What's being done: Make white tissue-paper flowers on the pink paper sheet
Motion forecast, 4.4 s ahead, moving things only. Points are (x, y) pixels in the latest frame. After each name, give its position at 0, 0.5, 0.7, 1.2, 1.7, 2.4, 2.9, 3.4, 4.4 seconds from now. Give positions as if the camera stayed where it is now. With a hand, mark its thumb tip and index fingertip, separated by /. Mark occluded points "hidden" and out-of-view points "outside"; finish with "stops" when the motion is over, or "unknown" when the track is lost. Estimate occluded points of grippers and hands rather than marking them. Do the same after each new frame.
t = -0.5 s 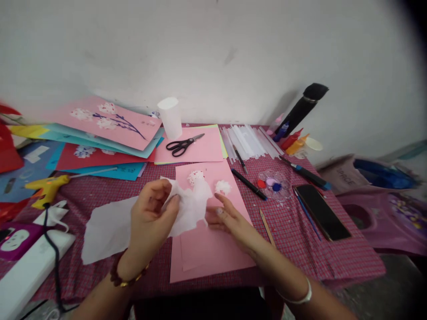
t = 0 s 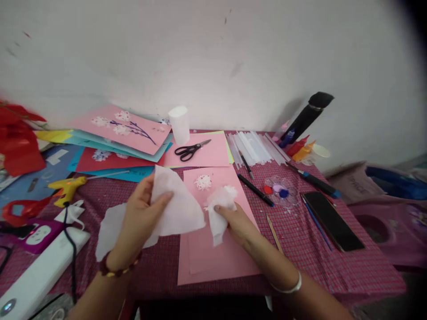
large triangular white tissue piece: (175, 204) (165, 196) (188, 186) (200, 202) (197, 222) (196, 220) (195, 219) (196, 218) (200, 228)
ragged white tissue strip: (220, 212) (217, 230) (224, 231) stops
left hand: (175, 192)/(167, 177) (171, 187)/(171, 168) (185, 201)/(194, 186) (208, 218)/(211, 211) (210, 214)/(209, 216) (208, 218)/(211, 218) (207, 219)/(211, 224) (207, 218)/(208, 222) (209, 218)/(206, 218)
right hand: (212, 207)/(213, 207) (216, 223)/(213, 217) (219, 211)/(216, 210) (210, 206)/(214, 210) (210, 211)/(213, 212) (209, 214)/(213, 214) (211, 216)/(214, 215) (213, 217)/(211, 216) (283, 247)/(279, 245)

